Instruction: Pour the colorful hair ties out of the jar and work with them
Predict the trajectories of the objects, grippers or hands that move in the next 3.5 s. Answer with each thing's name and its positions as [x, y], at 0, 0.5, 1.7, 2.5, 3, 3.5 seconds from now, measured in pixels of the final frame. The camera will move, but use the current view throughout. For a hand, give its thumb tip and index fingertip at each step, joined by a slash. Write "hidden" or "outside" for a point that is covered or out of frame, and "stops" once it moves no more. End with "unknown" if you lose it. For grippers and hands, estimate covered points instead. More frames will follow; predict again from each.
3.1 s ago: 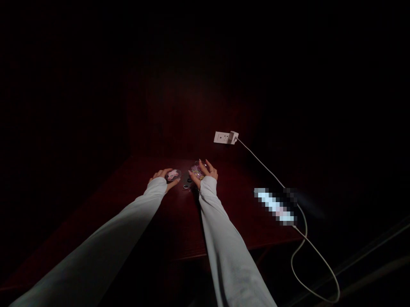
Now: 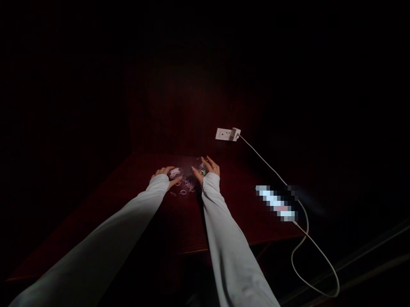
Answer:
round jar lid with pink label: [175, 173] [175, 173] [175, 173] [189, 164] [192, 165] hidden
left hand: [178, 177]/[174, 169] [178, 177]/[173, 169] [179, 177]/[174, 169] [188, 162]/[188, 157] [191, 164]/[188, 157] unknown
right hand: [195, 167]/[201, 157] [196, 166]/[203, 155] [187, 173]/[197, 153] [189, 172]/[207, 154] [198, 163]/[208, 157] [197, 165]/[208, 151]

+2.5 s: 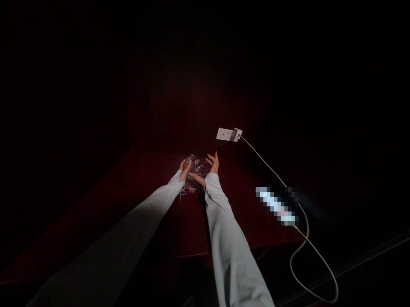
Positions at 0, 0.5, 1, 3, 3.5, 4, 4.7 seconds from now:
clear plastic jar: [201, 167] [204, 166] [201, 166] [195, 163] [189, 164] [188, 166] [192, 165]
round jar lid with pink label: [189, 164] [192, 165] hidden [186, 167] [178, 168] [177, 164] [183, 165]
right hand: [189, 172]/[208, 154] [198, 163]/[208, 157] [197, 165]/[209, 150] [194, 163]/[199, 153] [182, 172]/[195, 153] [183, 169]/[191, 156] [201, 157]/[188, 167]

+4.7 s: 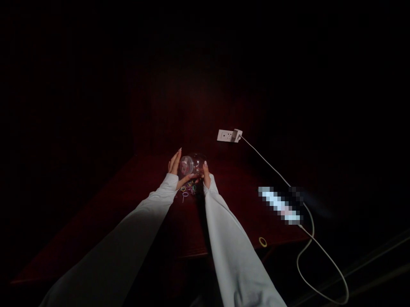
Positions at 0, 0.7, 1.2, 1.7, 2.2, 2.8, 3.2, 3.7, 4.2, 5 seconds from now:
clear plastic jar: [195, 167] [189, 169] [145, 165] stops
round jar lid with pink label: [186, 167] [183, 161] [145, 157] stops
pile of colorful hair ties: [190, 188] [190, 188] [190, 188] [190, 188] [190, 188] [202, 184] [201, 185] [197, 184] [195, 183] [186, 186]
left hand: [193, 174]/[180, 149] [191, 173]/[179, 155] [153, 167]/[136, 158] [165, 163]/[149, 150] [189, 198]/[188, 177] [194, 183]/[193, 174] [190, 175]/[192, 171] [193, 167]/[195, 169] [195, 163]/[195, 175] [184, 165]/[188, 179]
right hand: [203, 159]/[191, 169] [198, 161]/[185, 175] [195, 165]/[189, 173] [190, 172]/[188, 179] [246, 222]/[261, 214] [207, 189]/[212, 181] [219, 170]/[212, 170] [205, 167]/[197, 175] [200, 165]/[187, 173] [195, 169]/[192, 171]

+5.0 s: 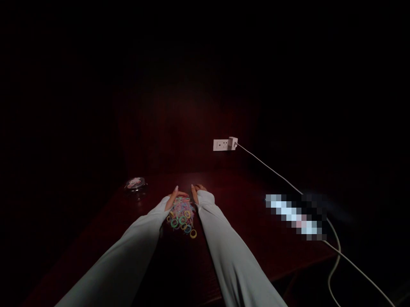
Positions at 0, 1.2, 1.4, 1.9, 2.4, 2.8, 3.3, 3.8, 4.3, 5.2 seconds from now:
pile of colorful hair ties: [181, 214] [167, 222] [186, 210] [179, 217] [178, 216] [177, 216] [178, 218] [176, 217] [177, 219] [171, 219]
left hand: [179, 184]/[186, 198] [160, 180]/[165, 188] [153, 180]/[159, 187] [176, 211]/[181, 199] [173, 205]/[173, 201] [174, 201]/[172, 197] [171, 205]/[173, 199] [171, 196]/[173, 194] [180, 214]/[183, 200] [167, 196]/[173, 199]
right hand: [193, 185]/[191, 187] [153, 239]/[151, 206] [150, 243]/[143, 214] [184, 210]/[182, 198] [186, 203]/[185, 199] [182, 205]/[181, 197] [183, 198]/[187, 200] [182, 190]/[181, 198] [183, 191]/[179, 196] [181, 221]/[188, 235]

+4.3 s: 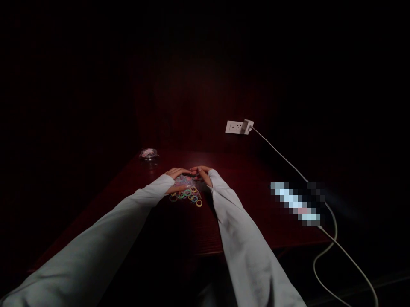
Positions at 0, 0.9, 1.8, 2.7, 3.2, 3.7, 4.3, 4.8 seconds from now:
pile of colorful hair ties: [185, 189] [179, 188] [175, 188] stops
left hand: [188, 186]/[191, 174] [178, 167]/[183, 172] [181, 165]/[184, 169] [175, 164]/[180, 172] [170, 161]/[175, 168] [172, 163]/[179, 171] [173, 183]/[175, 177] [173, 175]/[176, 172]
right hand: [192, 166]/[188, 171] [189, 190]/[194, 203] [183, 171]/[182, 172] [184, 161]/[174, 169] [188, 165]/[185, 171] [174, 190]/[172, 177] [178, 178]/[179, 175] [180, 178]/[183, 173]

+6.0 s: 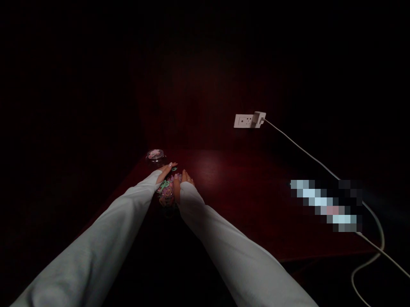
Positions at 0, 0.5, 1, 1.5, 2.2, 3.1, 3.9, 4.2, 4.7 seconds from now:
pile of colorful hair ties: [168, 192] [175, 193] [179, 191] [180, 192] [179, 193] [181, 195] [186, 196] stops
left hand: [171, 161]/[178, 164] [174, 166]/[184, 174] [180, 190]/[183, 177] [181, 186]/[189, 174] [174, 164]/[184, 167] [180, 170]/[189, 173] [195, 194]/[199, 186] [193, 185]/[197, 184] [193, 181]/[196, 182]
right hand: [173, 176]/[179, 170] [183, 172]/[181, 169] [184, 199]/[179, 177] [186, 186]/[185, 182] [183, 188]/[186, 185] [184, 182]/[185, 181] [197, 177]/[198, 180] [196, 173]/[199, 180] [196, 169]/[196, 178]

